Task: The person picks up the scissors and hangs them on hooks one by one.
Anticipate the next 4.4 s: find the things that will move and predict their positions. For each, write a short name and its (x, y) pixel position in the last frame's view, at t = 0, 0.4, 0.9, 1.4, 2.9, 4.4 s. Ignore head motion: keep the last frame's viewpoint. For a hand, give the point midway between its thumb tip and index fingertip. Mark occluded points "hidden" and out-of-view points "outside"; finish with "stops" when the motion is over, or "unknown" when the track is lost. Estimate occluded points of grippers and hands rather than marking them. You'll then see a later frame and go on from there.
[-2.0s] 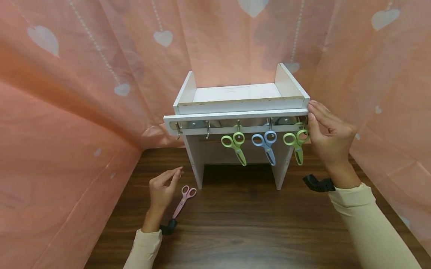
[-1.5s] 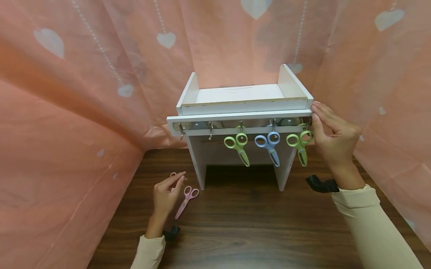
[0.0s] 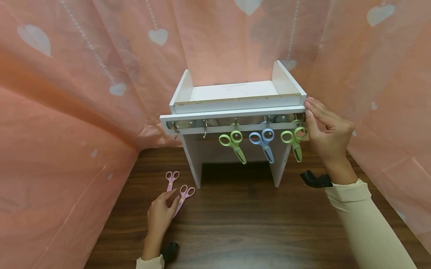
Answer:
left hand: (182, 193) (182, 201) (181, 207) (180, 207) (176, 208) (184, 205)

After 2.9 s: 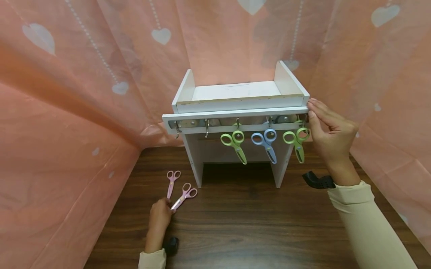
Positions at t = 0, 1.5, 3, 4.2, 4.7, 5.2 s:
pink scissors: (184, 197) (187, 190) (191, 177) (193, 168) (195, 163) (196, 157)
left hand: (177, 208) (185, 205) (196, 194) (200, 185) (203, 181) (205, 177)

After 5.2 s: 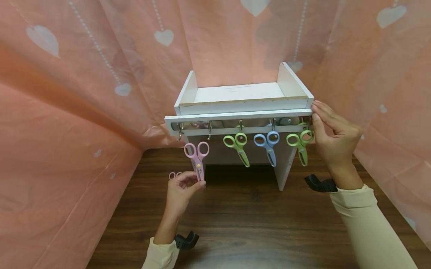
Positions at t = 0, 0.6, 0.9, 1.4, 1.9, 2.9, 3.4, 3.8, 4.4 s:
pink scissors: (198, 159) (201, 154) (202, 153) (204, 153) (206, 152) (209, 151) stops
left hand: (207, 179) (210, 174) (211, 172) (213, 172) (215, 171) (220, 170) (221, 167) (221, 167) (215, 178)

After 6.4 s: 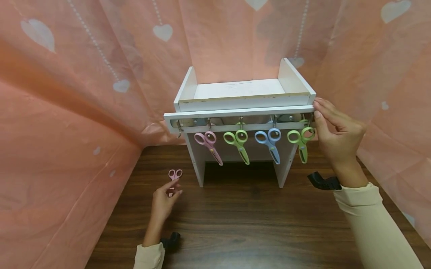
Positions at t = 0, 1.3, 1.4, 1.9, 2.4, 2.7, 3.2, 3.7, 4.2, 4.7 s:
left hand: (184, 185) (177, 192) (177, 192) (173, 194) (171, 195) (171, 195) (171, 193) (172, 195) (175, 196) (176, 196)

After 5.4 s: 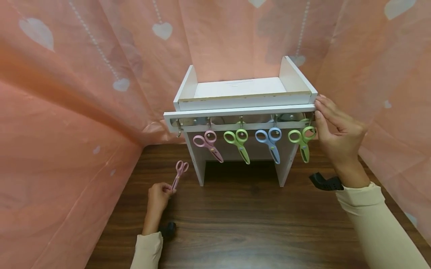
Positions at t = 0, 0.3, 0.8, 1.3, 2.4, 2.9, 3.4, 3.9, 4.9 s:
pink scissors: (179, 174) (176, 172) (174, 169) (172, 165) (171, 162) (170, 157) (171, 153) (173, 151) hidden
left hand: (178, 190) (177, 188) (177, 187) (176, 185) (179, 183) (179, 178) (180, 175) (181, 171) unknown

